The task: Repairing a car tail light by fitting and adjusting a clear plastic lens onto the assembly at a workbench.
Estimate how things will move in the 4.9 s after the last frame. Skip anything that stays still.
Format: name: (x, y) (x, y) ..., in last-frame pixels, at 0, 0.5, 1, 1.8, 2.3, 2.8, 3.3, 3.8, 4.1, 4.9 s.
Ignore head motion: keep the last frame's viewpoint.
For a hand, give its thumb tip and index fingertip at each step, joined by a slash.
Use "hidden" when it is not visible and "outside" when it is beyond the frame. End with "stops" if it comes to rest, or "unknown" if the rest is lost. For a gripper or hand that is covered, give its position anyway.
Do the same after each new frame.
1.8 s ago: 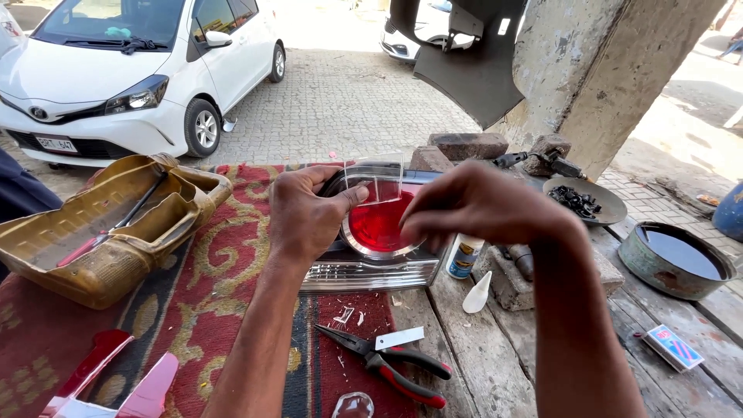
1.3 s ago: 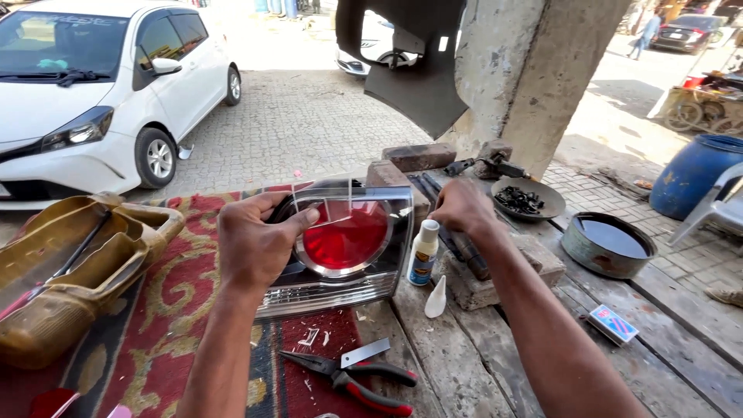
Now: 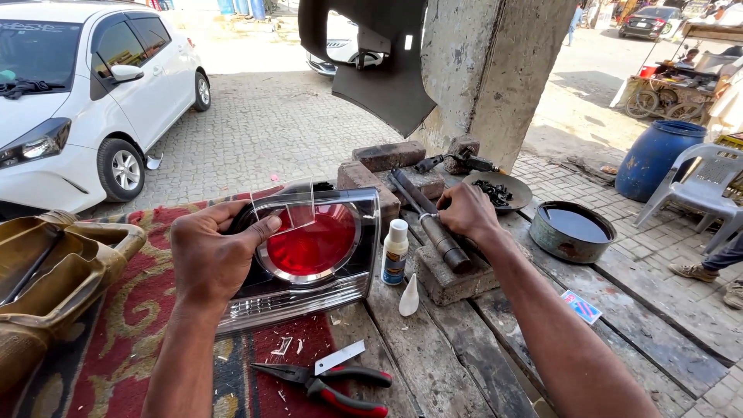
left hand: (276, 213)/(248, 196) (277, 213)/(250, 196) (274, 215)/(248, 199) (274, 214)/(249, 198) (285, 213)/(260, 193) (290, 202)/(263, 190) (293, 206)/(273, 192) (293, 204)/(269, 190) (292, 202)/(267, 189) (289, 203)/(263, 190)
right hand: (442, 215)/(435, 213) (436, 211)/(435, 212) (442, 205)/(441, 208) (427, 187)/(432, 187) (300, 191)/(318, 165) (304, 203)/(320, 164) stops

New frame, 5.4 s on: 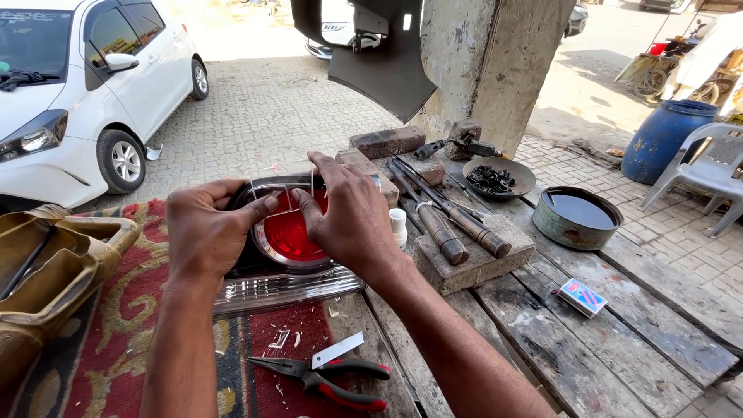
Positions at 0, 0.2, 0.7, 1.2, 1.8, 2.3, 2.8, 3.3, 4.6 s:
clear plastic lens piece: (283, 193) (282, 194) (279, 193) (261, 197) (261, 195) (255, 197) (257, 194) (256, 196) hidden
car tail light with round red lens: (294, 244) (293, 245) (293, 247) (284, 248) (283, 246) (287, 246) (287, 244) (284, 243) (263, 253)
left hand: (282, 194)/(254, 181) (279, 194)/(253, 182) (276, 195)/(249, 180) (256, 202)/(233, 188) (252, 203)/(232, 189) (245, 202)/(227, 190) (246, 200)/(227, 188) (246, 201)/(226, 191) (337, 194)/(330, 192)
right hand: (300, 194)/(310, 154) (301, 195)/(310, 154) (299, 198)/(308, 153) (277, 211)/(288, 161) (272, 218)/(284, 163) outside unknown

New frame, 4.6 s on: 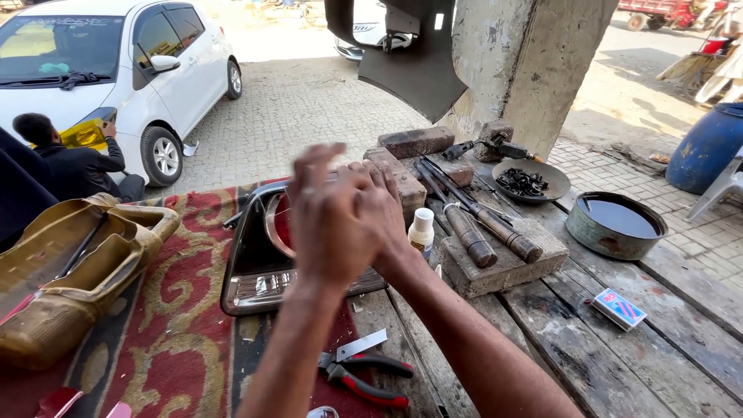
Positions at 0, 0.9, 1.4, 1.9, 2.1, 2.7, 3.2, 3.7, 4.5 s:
clear plastic lens piece: hidden (353, 293) (353, 293) (338, 246) (322, 216) (320, 216) (336, 207) (344, 191) (348, 193)
car tail light with round red lens: (296, 246) (317, 244) (308, 245) (314, 249) stops
left hand: (370, 190)/(363, 188) (322, 215)/(327, 223) (354, 286)/(351, 270) (334, 246)/(332, 242) (318, 203)/(312, 199) (322, 202)/(322, 184) (338, 203)/(324, 165) (325, 203)/(321, 166) (318, 189)/(324, 176)
right hand: (320, 205)/(338, 175) (332, 204)/(334, 171) (335, 204)/(333, 173) (336, 207)/(333, 175) (336, 202)/(332, 174) (348, 177)/(338, 167) (347, 193)/(344, 177) (359, 171)/(355, 157) (362, 168)/(356, 155)

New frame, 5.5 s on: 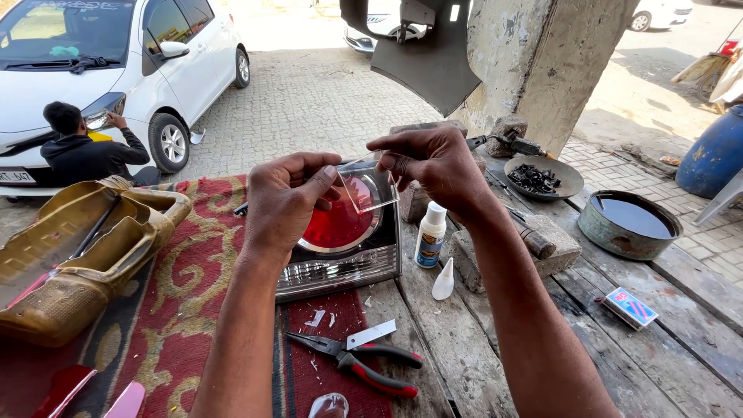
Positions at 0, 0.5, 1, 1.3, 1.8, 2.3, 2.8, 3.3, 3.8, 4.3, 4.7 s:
clear plastic lens piece: (368, 186) (363, 183) (358, 166) (358, 166) (356, 167) (356, 167) (352, 168) stops
left hand: (334, 171)/(339, 160) (343, 183)/(345, 174) (342, 173)/(340, 164) (342, 175)/(339, 165) (339, 174)/(335, 164) (338, 176)/(332, 165) (334, 175)/(329, 164) (330, 175)/(325, 165) (332, 174)/(329, 164) (333, 175)/(326, 156) (340, 183)/(319, 141)
right hand: (378, 157)/(371, 140) (374, 157)/(364, 132) (367, 190)/(365, 125) (367, 184)/(365, 127) (365, 181)/(366, 126) (363, 183)/(364, 128) (359, 194)/(360, 126) (354, 196)/(358, 130) (354, 194)/(359, 129) (350, 193)/(359, 134) (349, 193)/(360, 137)

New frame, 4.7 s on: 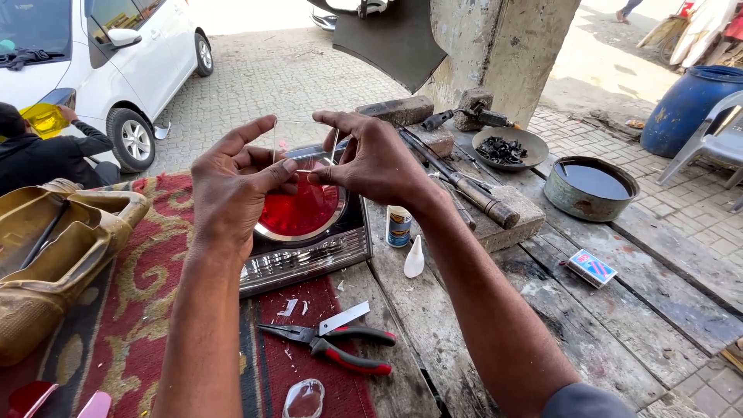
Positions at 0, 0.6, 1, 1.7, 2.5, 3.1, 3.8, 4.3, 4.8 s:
clear plastic lens piece: (305, 146) (307, 146) (306, 151) (309, 145) (352, 170) (315, 158) (291, 141) stops
black hacksaw blade: hidden hidden hidden hidden (440, 158) (372, 81) (337, 120) stops
left hand: (296, 166)/(271, 123) (297, 164)/(271, 124) (295, 162)/(278, 135) (295, 155)/(286, 148) (335, 171)/(333, 161) (297, 152)/(292, 144) (275, 142)/(269, 137) stops
right hand: (306, 176)/(314, 116) (311, 180)/(316, 118) (310, 181)/(316, 119) (423, 110)/(424, 92) (457, 164)/(455, 166) (405, 120)/(401, 95) (386, 137)/(382, 117) stops

